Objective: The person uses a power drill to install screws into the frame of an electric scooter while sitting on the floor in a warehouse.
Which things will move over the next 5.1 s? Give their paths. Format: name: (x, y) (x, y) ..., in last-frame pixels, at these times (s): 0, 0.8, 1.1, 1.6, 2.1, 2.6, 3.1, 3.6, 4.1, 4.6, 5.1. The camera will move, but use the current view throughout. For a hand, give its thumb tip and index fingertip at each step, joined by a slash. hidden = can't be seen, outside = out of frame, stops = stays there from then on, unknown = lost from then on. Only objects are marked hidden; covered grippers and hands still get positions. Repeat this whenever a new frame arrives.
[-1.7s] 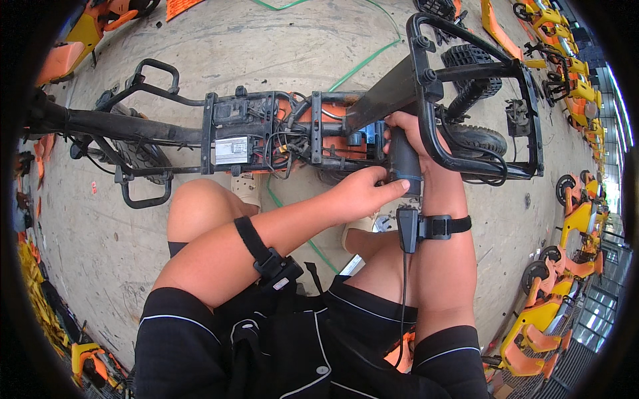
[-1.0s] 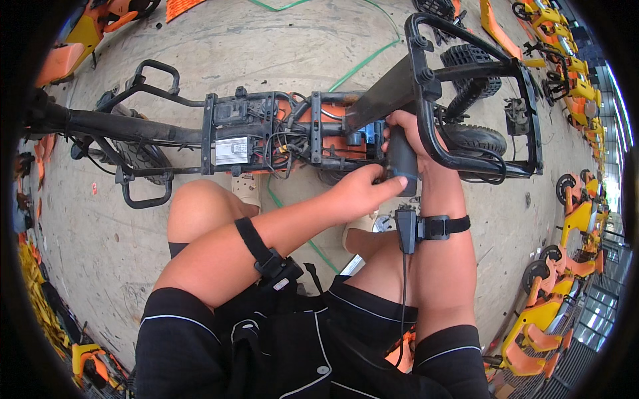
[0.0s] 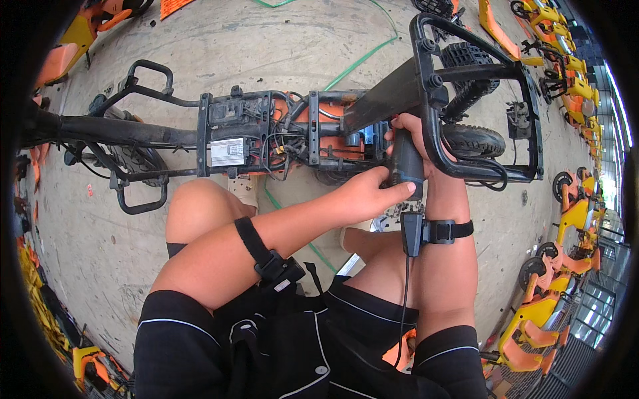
blue and black cordless drill: (404, 162) (403, 158) (403, 152) (393, 149) (410, 168) (361, 206) (368, 202) (366, 197) (357, 208) (372, 211) (403, 199)
small dark screw: hidden hidden hidden hidden hidden hidden hidden (282, 104) (266, 96) (263, 101) (277, 117)
left hand: (411, 187)/(393, 194) (415, 179)/(400, 193) (420, 159)/(414, 179) (410, 151)/(403, 172) (417, 179)/(399, 205) (287, 116)/(305, 116) (266, 103)/(279, 93) (272, 103)/(290, 83) (255, 98)/(279, 82) (255, 105)/(277, 84) (272, 123)/(290, 109)
right hand: (397, 119)/(394, 123) (391, 119)/(386, 124) (388, 113)/(382, 120) (388, 109)/(383, 117) (398, 133)/(394, 135) (341, 228)/(367, 166) (343, 216)/(384, 157) (333, 221)/(373, 151) (326, 235)/(350, 157) (348, 242)/(341, 182) (401, 229)/(359, 182)

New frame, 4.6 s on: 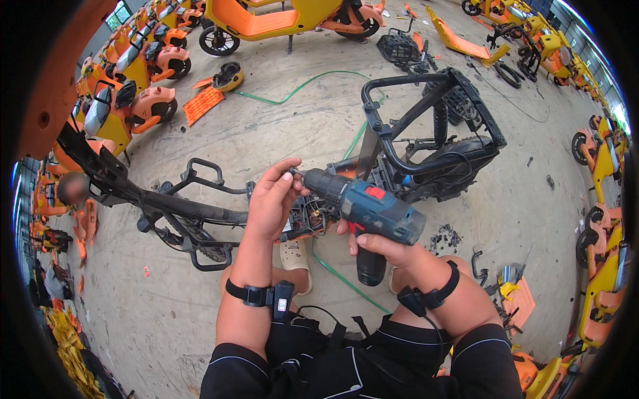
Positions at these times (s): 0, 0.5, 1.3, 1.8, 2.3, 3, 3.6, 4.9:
blue and black cordless drill: (371, 214) (390, 202) (400, 203) (422, 203) (483, 224) (569, 113) (548, 96) (546, 96)
small dark screw: (294, 172) (304, 179) (313, 182) (333, 181) (404, 216) (500, 134) (498, 132) (494, 132)
left hand: (289, 174)/(299, 160) (302, 182)/(310, 173) (311, 188)/(317, 179) (330, 187)/(336, 177) (396, 223)/(403, 209) (496, 139)/(498, 128) (496, 135)/(500, 128) (496, 128)/(496, 128)
right hand: (362, 238)/(348, 203) (394, 219)/(361, 202) (407, 215)/(373, 202) (416, 221)/(394, 204) (484, 231)/(475, 229) (566, 152)/(582, 136) (565, 126)/(572, 117) (562, 124)/(566, 108)

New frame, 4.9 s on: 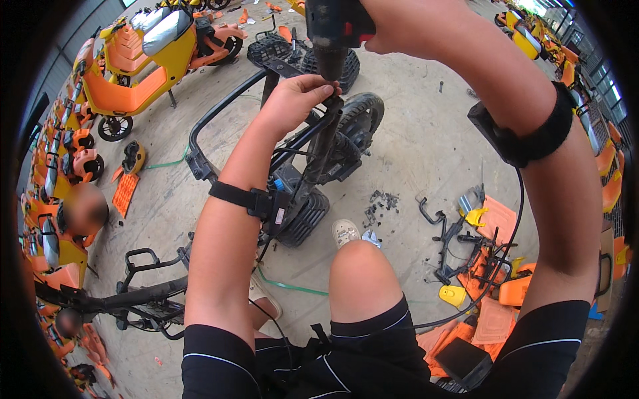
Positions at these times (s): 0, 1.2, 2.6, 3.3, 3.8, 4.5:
blue and black cordless drill: (337, 22) (351, 19) (346, 17) (354, 18) (358, 17) (345, 20)
left hand: (331, 89)/(337, 88) (285, 118)/(282, 115) (287, 119)/(282, 122) stops
right hand: (380, 36)/(379, 14) (393, 43)/(395, 18) (387, 41)/(390, 14) (397, 45)/(397, 16) (398, 48)/(402, 23) (391, 45)/(388, 21)

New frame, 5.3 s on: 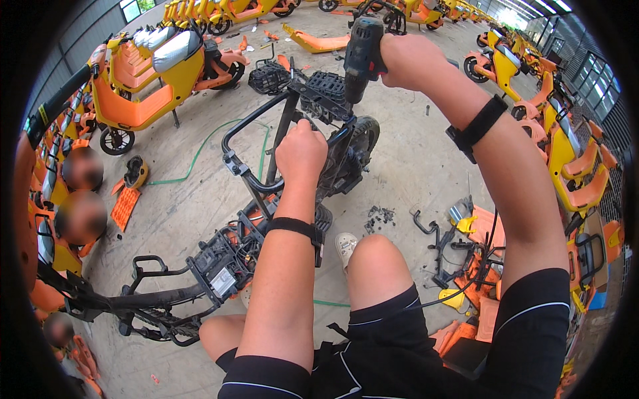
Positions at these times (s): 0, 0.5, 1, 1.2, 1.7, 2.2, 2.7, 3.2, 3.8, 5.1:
blue and black cordless drill: (364, 54) (361, 55) (364, 56) (355, 59) (343, 61) (381, 55) (449, 216) (407, 236) (384, 239) (392, 216)
right hand: (394, 76)/(395, 57) (392, 75)/(393, 57) (394, 77)/(395, 59) (387, 73)/(385, 56) (374, 64)/(364, 44) (398, 73)/(399, 48) (440, 224)/(440, 229) (396, 259)/(395, 248) (372, 267)/(375, 247) (385, 246)/(391, 221)

